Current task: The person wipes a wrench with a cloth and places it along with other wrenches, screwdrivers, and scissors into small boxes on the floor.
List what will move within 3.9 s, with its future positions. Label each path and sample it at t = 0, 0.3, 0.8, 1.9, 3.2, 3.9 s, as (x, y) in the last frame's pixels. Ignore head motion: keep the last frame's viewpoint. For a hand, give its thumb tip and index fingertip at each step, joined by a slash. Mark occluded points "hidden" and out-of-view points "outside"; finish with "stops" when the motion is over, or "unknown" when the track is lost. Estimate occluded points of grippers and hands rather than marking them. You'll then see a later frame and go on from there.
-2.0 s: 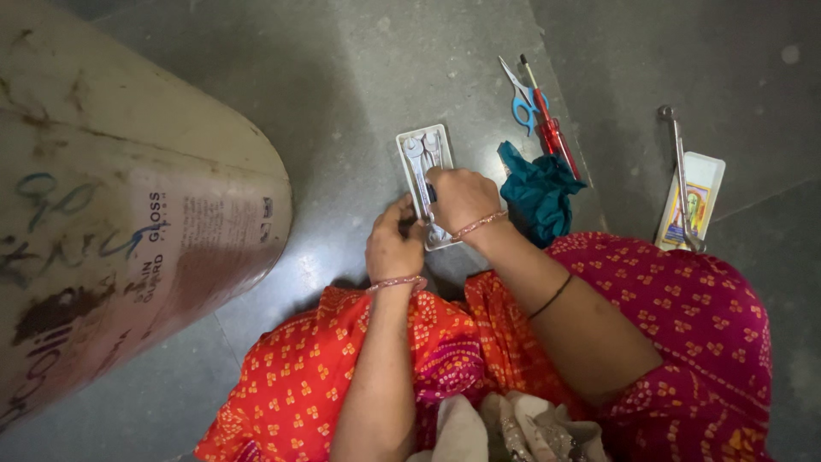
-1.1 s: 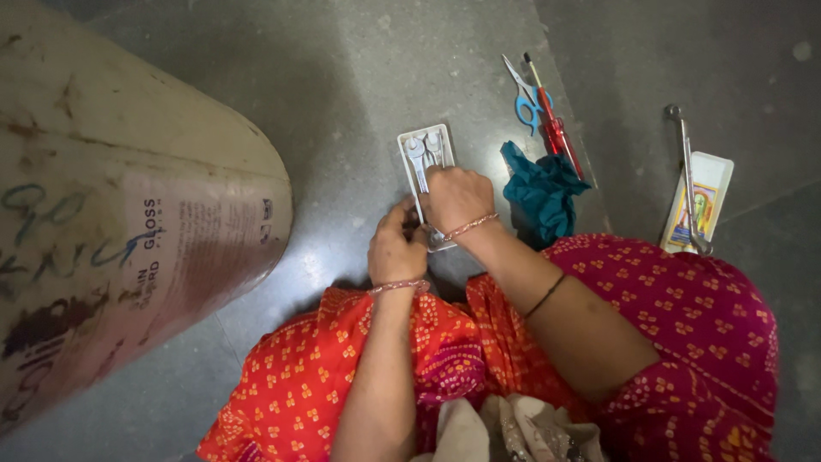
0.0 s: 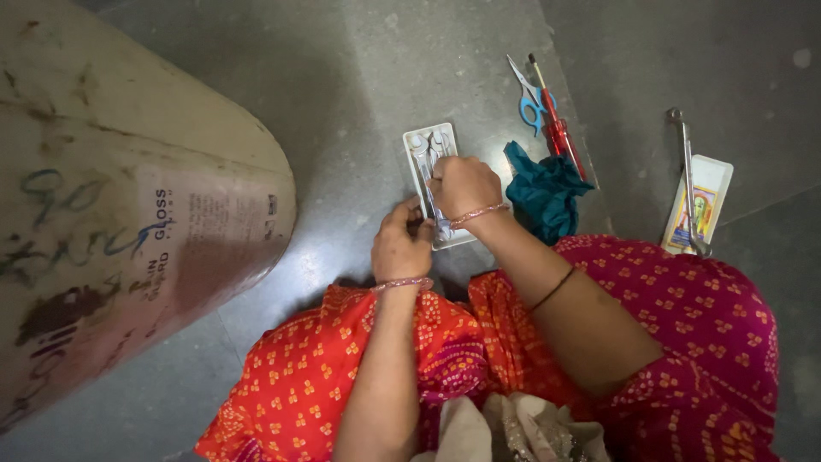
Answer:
left hand: (429, 223)/(417, 199) (429, 221)/(415, 198) (427, 220)/(413, 201) (446, 237)/(407, 183) (435, 239)/(402, 185) (427, 221)/(418, 205)
right hand: (432, 185)/(440, 186) (447, 189)/(434, 173) (442, 203)/(445, 196) (451, 200)/(440, 191) (440, 209)/(442, 206) (455, 205)/(451, 197)

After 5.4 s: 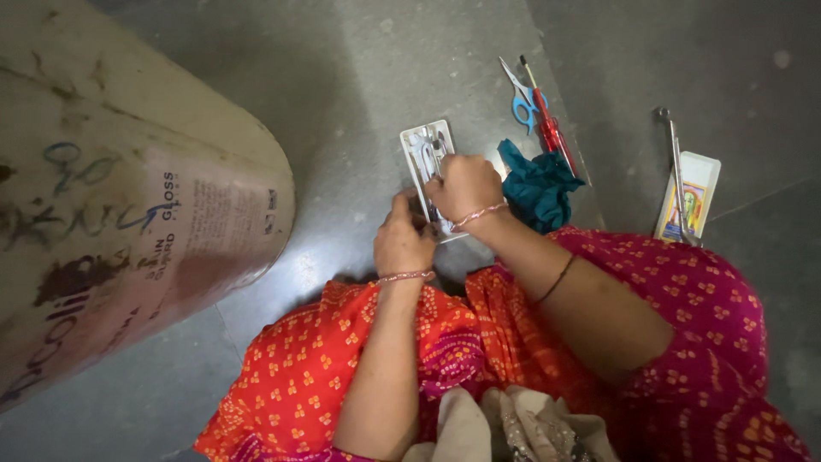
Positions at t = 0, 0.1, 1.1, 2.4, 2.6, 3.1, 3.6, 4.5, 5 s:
crumpled teal cloth: (540, 187) (540, 187) (540, 187) (540, 187) (540, 187) (540, 187) (513, 187) (555, 270) (564, 224)
left hand: (430, 227)/(413, 193) (428, 226)/(411, 194) (425, 225)/(415, 194) (429, 223)/(416, 194) (430, 223)/(417, 196) (429, 223)/(416, 196) (431, 219)/(415, 192) (503, 272)/(487, 210) (488, 244)/(493, 198)
right hand: (434, 182)/(447, 182) (431, 179)/(443, 180) (430, 185)/(431, 184) (454, 217)/(458, 158) (464, 232)/(466, 145) (451, 203)/(463, 162) (521, 209)/(521, 163) (490, 297)/(490, 245) (696, 173)/(705, 161)

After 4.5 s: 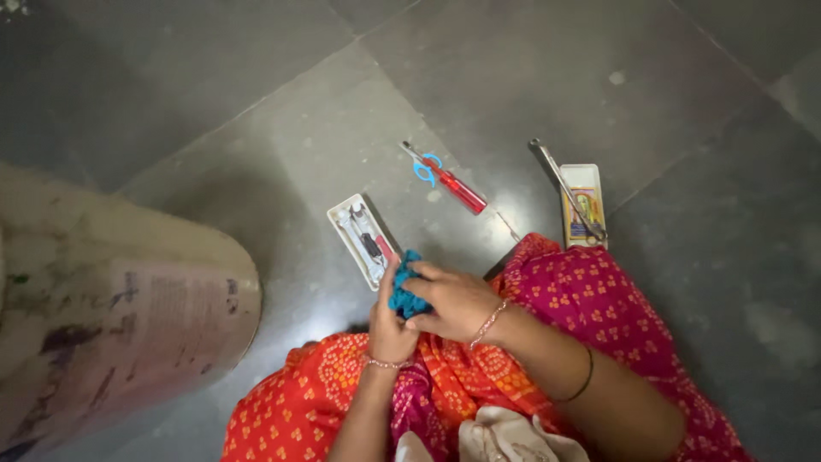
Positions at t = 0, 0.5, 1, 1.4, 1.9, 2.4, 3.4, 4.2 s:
crumpled teal cloth: (408, 287) (422, 263) (428, 259) (432, 257) (432, 255) stops
white box lid with colorful picture: (584, 207) (584, 207) (582, 208) (575, 197) (582, 199) (582, 203) (580, 169) (454, 204)
long silver ring wrench: (566, 189) (566, 189) (566, 191) (556, 188) (560, 189) (564, 193) (605, 159) (481, 192)
left hand: (424, 305)/(395, 258) (415, 286)/(405, 248) (422, 283)/(412, 245) (429, 281)/(417, 240) (428, 284)/(417, 240) (428, 283)/(416, 238) (429, 281)/(418, 236) (432, 284)/(425, 236)
right hand: (411, 328)/(403, 286) (565, 183)/(573, 171) (559, 225)/(601, 190) (556, 214)/(583, 193) (558, 214)/(577, 185) (557, 213)/(577, 199) (587, 156)/(595, 169) (460, 184)/(470, 197)

